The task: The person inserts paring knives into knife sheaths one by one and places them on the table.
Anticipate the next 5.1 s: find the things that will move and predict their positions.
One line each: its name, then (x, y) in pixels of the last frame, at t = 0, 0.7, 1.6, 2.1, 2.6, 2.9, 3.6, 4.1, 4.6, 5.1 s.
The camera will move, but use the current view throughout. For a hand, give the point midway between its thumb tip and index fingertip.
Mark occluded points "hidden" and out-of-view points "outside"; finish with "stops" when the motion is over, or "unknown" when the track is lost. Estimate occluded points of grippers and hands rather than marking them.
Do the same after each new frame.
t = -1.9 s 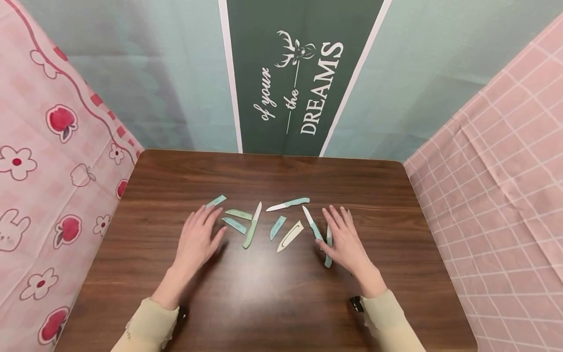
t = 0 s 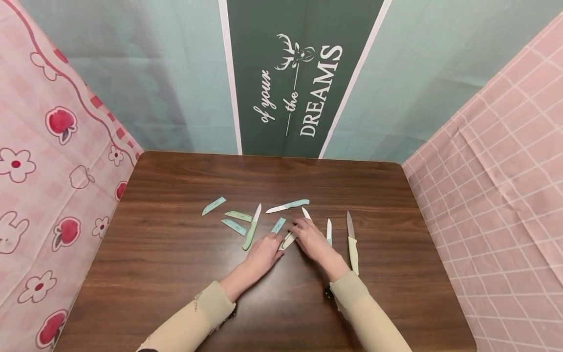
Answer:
cream knife sheath: (289, 240) (289, 242) (288, 238) (274, 233) (267, 230) (266, 230) (260, 228) (259, 226) stops
left hand: (288, 250) (286, 251) (289, 244) (278, 235) (273, 234) (271, 234) (265, 230) (263, 229) stops
right hand: (298, 235) (303, 240) (304, 237) (339, 235) (370, 244) (369, 250) (361, 259) (361, 260) (362, 257) (366, 250)

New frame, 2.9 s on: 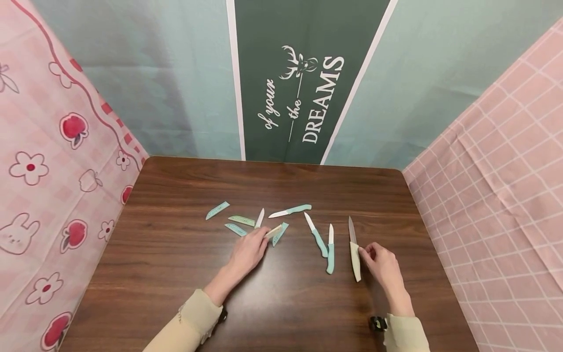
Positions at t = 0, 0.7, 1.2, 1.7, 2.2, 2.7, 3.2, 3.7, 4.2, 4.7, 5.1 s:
cream knife sheath: (269, 234) (263, 231) (262, 230) (262, 230) (260, 227) (260, 225) (262, 222) (267, 221) stops
cream-handled paring knife: (354, 245) (353, 246) (352, 245) (350, 245) (350, 243) (356, 229) (347, 229) (340, 230) (329, 233) (326, 232) (323, 232)
left hand: (274, 238) (268, 233) (267, 233) (266, 233) (265, 230) (267, 225) (270, 222) (275, 223) stops
right hand: (371, 254) (363, 263) (363, 264) (364, 262) (368, 254) (369, 238) (360, 234) (352, 237) (346, 240) (341, 238) (341, 239)

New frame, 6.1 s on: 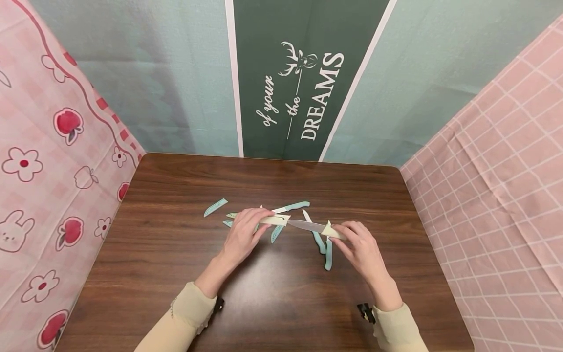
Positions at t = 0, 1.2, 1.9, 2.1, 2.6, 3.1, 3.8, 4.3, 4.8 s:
cream knife sheath: (270, 220) (285, 227) (286, 229) (286, 229) (289, 229) (292, 231) (293, 233) (289, 232) (282, 226)
cream-handled paring knife: (326, 230) (320, 232) (317, 233) (316, 233) (316, 233) (313, 234) (311, 236) (306, 238) (299, 231)
left hand: (276, 222) (290, 229) (288, 230) (289, 230) (292, 231) (295, 232) (295, 234) (291, 232) (281, 226)
right hand: (338, 236) (331, 239) (328, 240) (328, 239) (326, 240) (323, 241) (321, 242) (317, 244) (313, 236)

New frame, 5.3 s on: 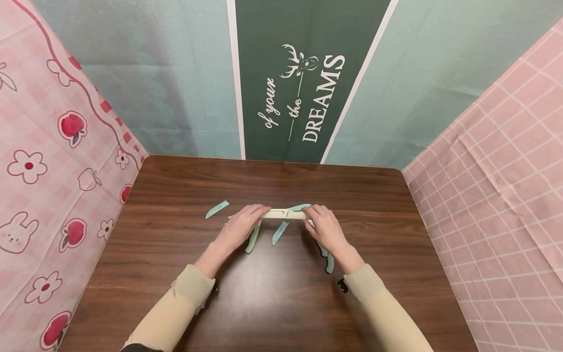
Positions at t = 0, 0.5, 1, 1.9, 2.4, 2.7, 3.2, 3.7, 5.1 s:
cream knife sheath: (273, 213) (267, 199) (264, 193) stops
cream-handled paring knife: (289, 214) (283, 199) (279, 193) stops
left hand: (269, 215) (262, 201) (259, 196) (257, 195) (257, 195) (258, 195) (269, 201) (278, 218) (281, 237)
right hand: (309, 216) (303, 201) (299, 193) (296, 194) (298, 193) (298, 192) (289, 201) (290, 221) (288, 231)

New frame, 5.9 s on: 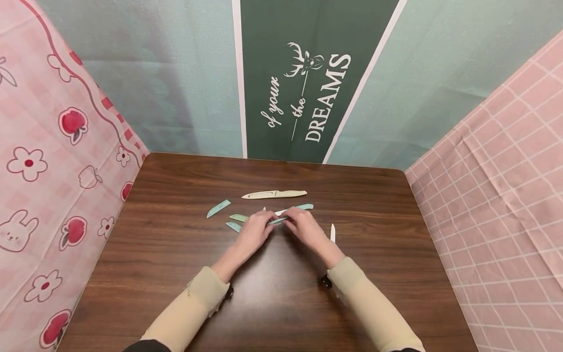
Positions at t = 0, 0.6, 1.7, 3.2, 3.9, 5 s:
light blue knife sheath: (277, 222) (262, 214) (248, 215) (247, 215) (249, 213) (255, 207)
left hand: (280, 224) (264, 216) (250, 218) (249, 219) (250, 215) (258, 205)
right hand: (286, 221) (287, 211) (300, 209) (299, 205) (304, 206) (301, 211)

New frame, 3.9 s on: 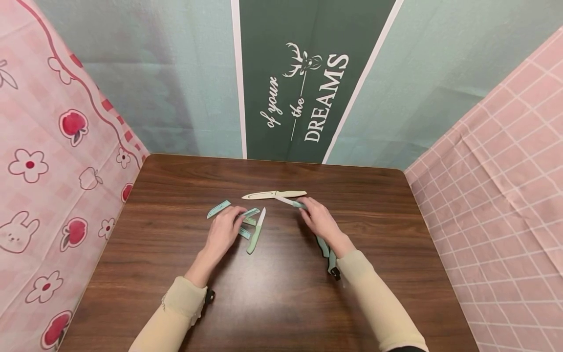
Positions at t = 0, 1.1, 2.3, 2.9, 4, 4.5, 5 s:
light blue knife sheath: (249, 213) (255, 207) (258, 210) (260, 211) (266, 212) (269, 212) (275, 214)
light blue-handled paring knife: (294, 203) (294, 208) (292, 212) stops
left hand: (250, 215) (257, 205) (259, 209) (262, 211) (268, 211) (272, 211) (276, 213)
right hand: (304, 206) (300, 211) (297, 215) (296, 216) stops

